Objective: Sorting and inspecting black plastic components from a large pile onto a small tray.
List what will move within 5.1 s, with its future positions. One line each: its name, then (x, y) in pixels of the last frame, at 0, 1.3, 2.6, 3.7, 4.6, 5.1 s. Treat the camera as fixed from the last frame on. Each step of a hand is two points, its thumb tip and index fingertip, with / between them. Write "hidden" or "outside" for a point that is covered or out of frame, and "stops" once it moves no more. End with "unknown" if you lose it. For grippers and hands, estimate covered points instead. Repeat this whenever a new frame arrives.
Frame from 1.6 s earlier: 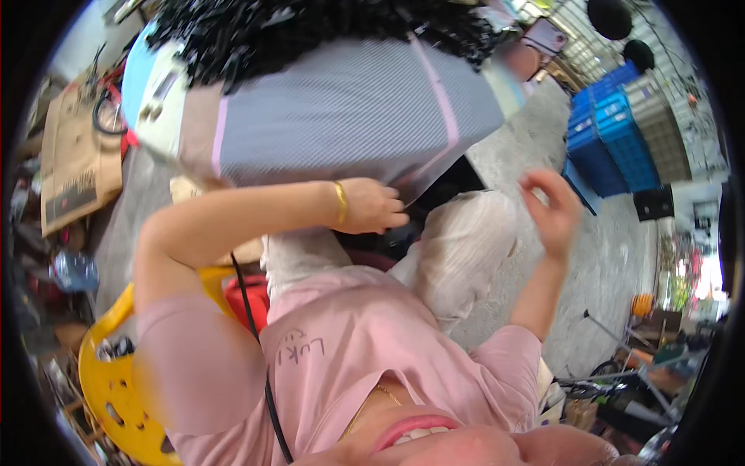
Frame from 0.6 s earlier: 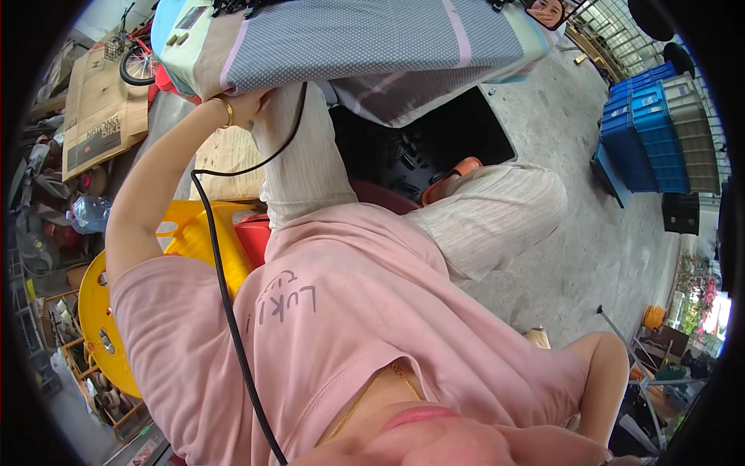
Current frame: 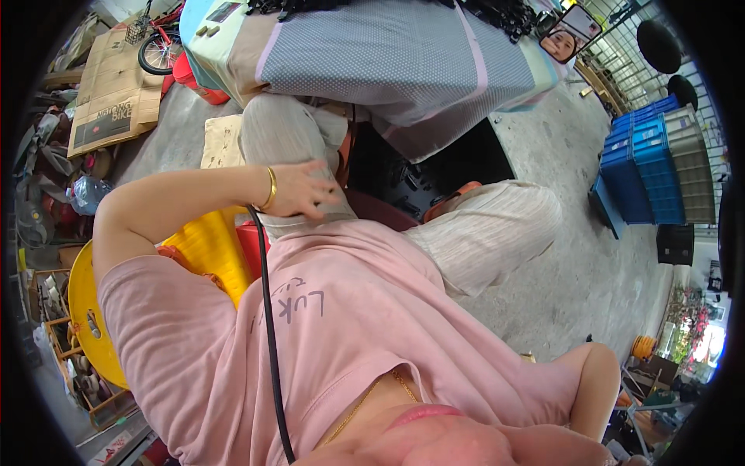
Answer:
left hand: (298, 214)/(316, 213) (270, 92)/(272, 100) outside outside (453, 27)/(451, 16) outside
right hand: (522, 457)/(520, 451) (614, 284)/(593, 273) outside outside (455, 2)/outside outside

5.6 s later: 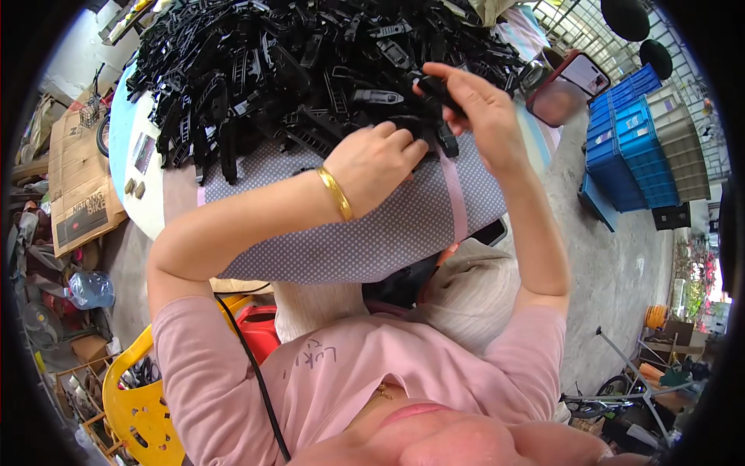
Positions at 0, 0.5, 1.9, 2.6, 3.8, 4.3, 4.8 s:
black plastic component: (440, 93) (429, 88) (405, 117) (421, 220) stops
black plastic component: hidden hidden hidden hidden (413, 126) (398, 135) (410, 127)
left hand: (404, 179)/(416, 144) (378, 97)/(393, 90) (391, 123)/(399, 88) (378, 204)/(393, 161) (379, 92)/(395, 81) (385, 104)/(390, 114) (386, 142)/(402, 104)
right hand: (446, 84)/(426, 68) (435, 106)/(435, 64) (409, 150)/(415, 99) (440, 220)/(433, 194) (421, 133)/(415, 106) (408, 152)/(408, 122) (415, 141)/(426, 94)

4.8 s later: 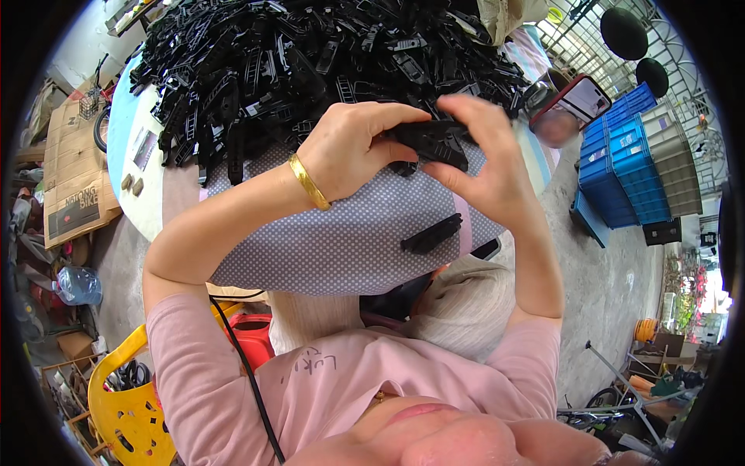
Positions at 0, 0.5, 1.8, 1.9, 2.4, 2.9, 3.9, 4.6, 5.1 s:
black plastic component: (428, 140) (432, 165) (419, 218) stops
black plastic component: hidden hidden (448, 145) (442, 143) (427, 127) (422, 142) (424, 159) (405, 204) (405, 204)
black plastic component: hidden hidden hidden hidden hidden hidden hidden (320, 57) (358, 86)
left hand: (402, 154)/(420, 117) (408, 183)/(423, 147) (405, 113)/(410, 114) (396, 110)/(409, 115) (418, 135)/(415, 126) (400, 158)/(418, 123) (406, 183)/(422, 145) (313, 70)/(323, 45) (364, 69)/(383, 81)
right hand: (432, 155)/(446, 109) (442, 188)/(445, 160) (443, 139)/(446, 122) (435, 134)/(439, 120) (427, 132)/(441, 121) (427, 166)/(441, 104) (426, 183)/(431, 152) (428, 167)/(437, 148) (434, 158)/(432, 139)

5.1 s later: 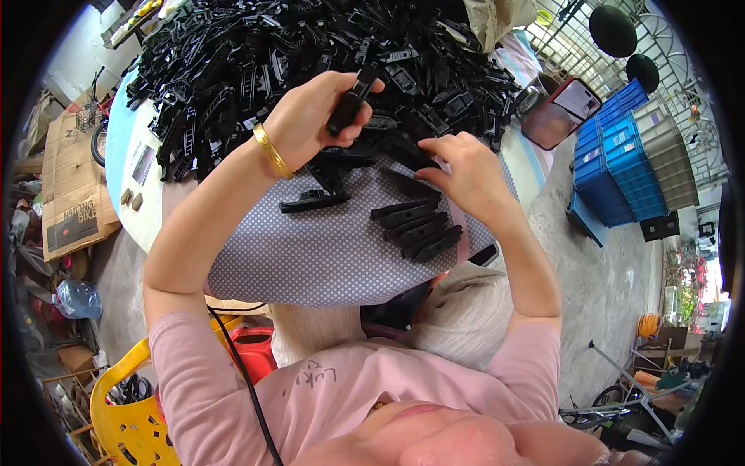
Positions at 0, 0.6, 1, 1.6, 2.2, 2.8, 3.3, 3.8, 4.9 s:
black plastic component: (352, 100) (380, 137) (382, 150) (396, 157) (408, 163) (396, 190) (364, 205) (350, 240) (350, 240)
left hand: (356, 83)/(376, 94) (384, 110)/(398, 130) (388, 117)/(397, 146) (394, 183)/(403, 142) (389, 179)/(403, 137) (344, 191)/(368, 126) (339, 151)/(356, 121) (364, 155)/(372, 129) (374, 140)/(382, 136)
right hand: (427, 168)/(425, 149) (454, 138)/(451, 111) (452, 150)/(431, 118) (410, 183)/(405, 146) (419, 181)/(421, 136) (415, 207)/(415, 174) (402, 212)/(410, 190) (469, 120)/(469, 98) (399, 172)/(404, 145)

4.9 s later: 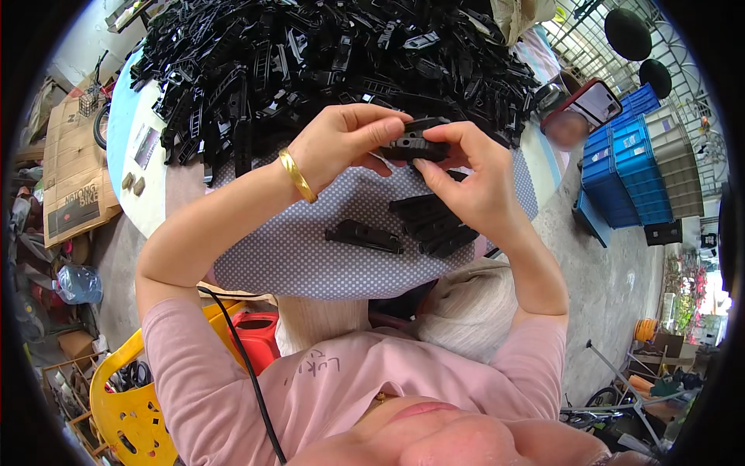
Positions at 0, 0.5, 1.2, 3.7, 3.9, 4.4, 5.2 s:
black plastic component: (412, 141) (419, 157) (397, 194) (382, 213) stops
black plastic component: hidden hidden (439, 173) (392, 122) (396, 128) (411, 152) (407, 192)
left hand: (397, 127)/(404, 123) (385, 163)/(410, 125) (383, 205)/(393, 179) (394, 140)/(394, 104) (391, 146)/(392, 110) (396, 172)/(407, 132) (366, 116)/(400, 87)
right hand: (422, 163)/(429, 134) (420, 174)/(428, 127) (454, 177)/(454, 161) (418, 149)/(408, 116) (419, 155)/(409, 121) (418, 177)/(424, 142) (481, 95)/(480, 76)

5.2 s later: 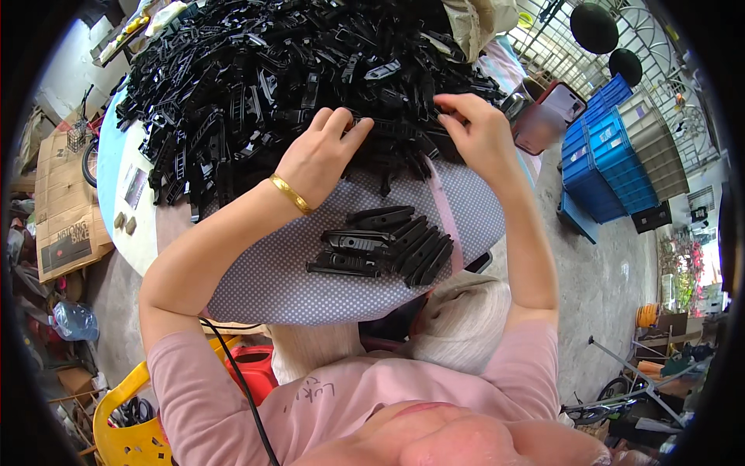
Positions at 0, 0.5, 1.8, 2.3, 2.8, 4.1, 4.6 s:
black plastic component: hidden (439, 90) (362, 149) (379, 160) (378, 207) (367, 200) (367, 200)
black plastic component: hidden hidden hidden hidden (359, 159) (370, 148) (380, 161)
left hand: (336, 150)/(364, 119) (330, 141)/(350, 115) (356, 153)/(360, 126) (357, 173)/(364, 139) (357, 180)/(355, 147) (348, 131)/(364, 136) (357, 183)/(361, 138)
right hand: (442, 116)/(440, 97) (427, 105)/(436, 80) (378, 165)/(377, 141) (385, 185)/(389, 139) (397, 222)/(394, 194) (395, 153)/(385, 137) (380, 176)/(384, 123)

